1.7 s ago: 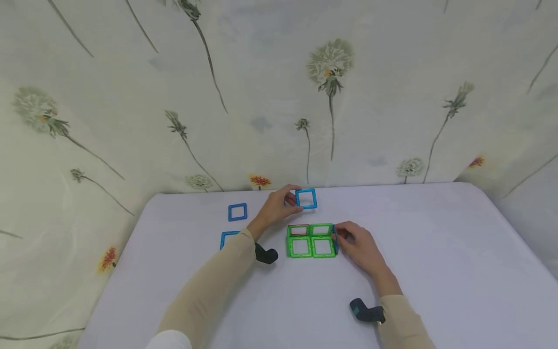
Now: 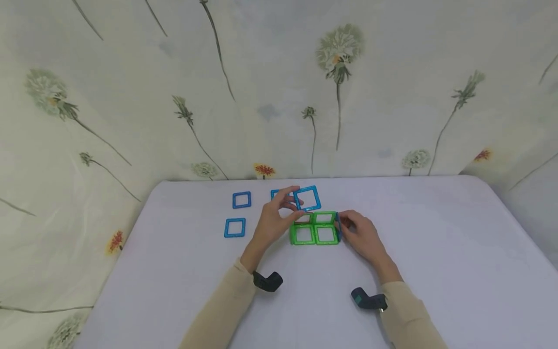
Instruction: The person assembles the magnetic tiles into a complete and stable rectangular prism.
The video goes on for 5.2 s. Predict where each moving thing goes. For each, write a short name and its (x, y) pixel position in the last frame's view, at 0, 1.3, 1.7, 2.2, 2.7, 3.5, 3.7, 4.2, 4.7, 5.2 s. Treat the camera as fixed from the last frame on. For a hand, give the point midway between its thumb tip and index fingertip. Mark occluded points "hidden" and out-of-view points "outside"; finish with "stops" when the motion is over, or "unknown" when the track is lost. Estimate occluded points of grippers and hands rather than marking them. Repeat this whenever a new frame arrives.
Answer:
light blue square magnetic tile: (307, 199) (327, 232) (333, 240) (331, 246) (329, 243) (328, 239) stops
left hand: (312, 200) (331, 232) (335, 239) (334, 244) (333, 240) (330, 236) (329, 236) (328, 235) (330, 232) (322, 230)

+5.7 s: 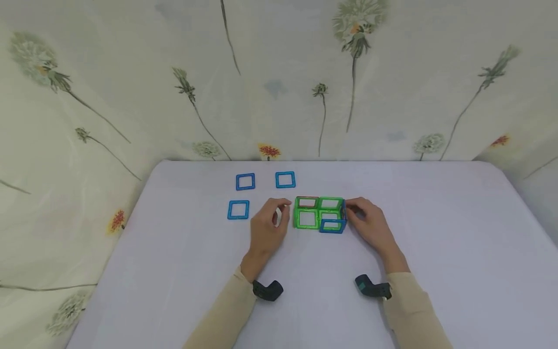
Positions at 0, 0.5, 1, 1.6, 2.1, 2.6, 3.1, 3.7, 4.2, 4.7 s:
light blue square magnetic tile: (238, 209) (238, 209) (238, 209) (238, 209) (240, 209) (249, 205) (255, 204) (265, 206) (272, 209) (286, 215)
left hand: (297, 204) (246, 197) (244, 201) (245, 202) (246, 200) (253, 198) (258, 197) (267, 199) (275, 201) (288, 207)

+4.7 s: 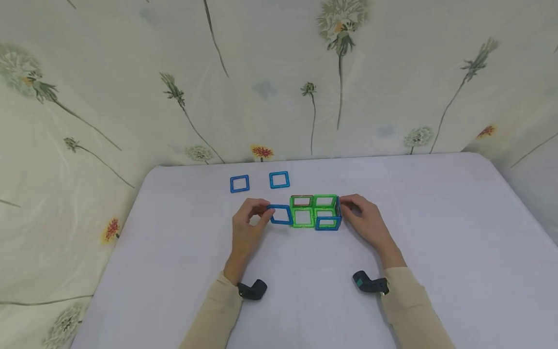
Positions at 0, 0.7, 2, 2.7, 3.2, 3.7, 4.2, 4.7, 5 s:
light blue square magnetic tile: (280, 214) (291, 221) (301, 230) (302, 229) (302, 228) (302, 227) stops
left hand: (282, 206) (294, 212) (303, 224) (304, 224) (304, 223) (305, 222) (307, 221) stops

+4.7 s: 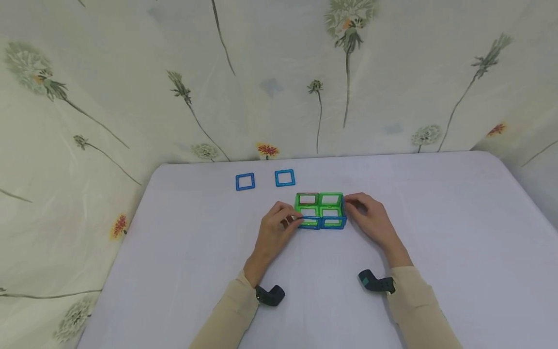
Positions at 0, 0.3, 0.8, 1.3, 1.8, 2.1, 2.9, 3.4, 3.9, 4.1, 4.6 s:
left hand: (312, 217) (313, 216) (312, 216) (312, 216) (312, 215) (307, 210) (300, 187) (300, 181) (299, 184) (299, 185) (303, 181)

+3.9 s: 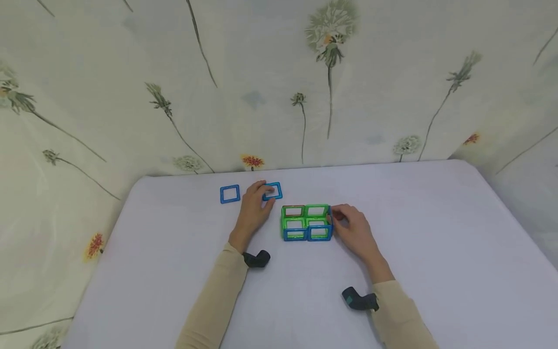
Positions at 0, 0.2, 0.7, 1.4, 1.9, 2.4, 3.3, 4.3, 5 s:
light blue square magnetic tile: (272, 191) (272, 192) (275, 189) (290, 192) (302, 197) (311, 204) (319, 211) stops
left hand: (285, 194) (285, 195) (289, 191) (302, 192) (314, 199) (323, 206) (331, 213) stops

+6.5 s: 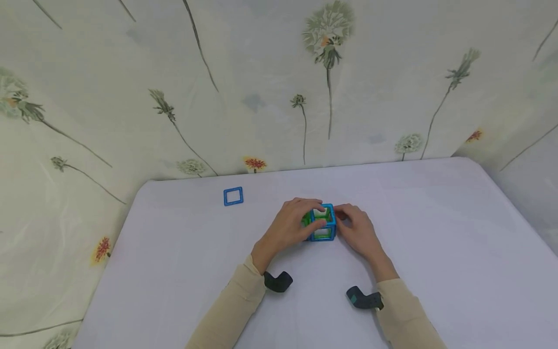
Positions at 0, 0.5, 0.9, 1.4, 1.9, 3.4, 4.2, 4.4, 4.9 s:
dark blue square magnetic tile: (233, 196) (233, 196) (233, 196) (233, 196) hidden (248, 193) (260, 195) (265, 197) (270, 200)
left hand: (333, 215) (314, 199) (296, 195) (280, 194) (266, 191) (266, 188) (276, 192) (281, 195) (285, 199)

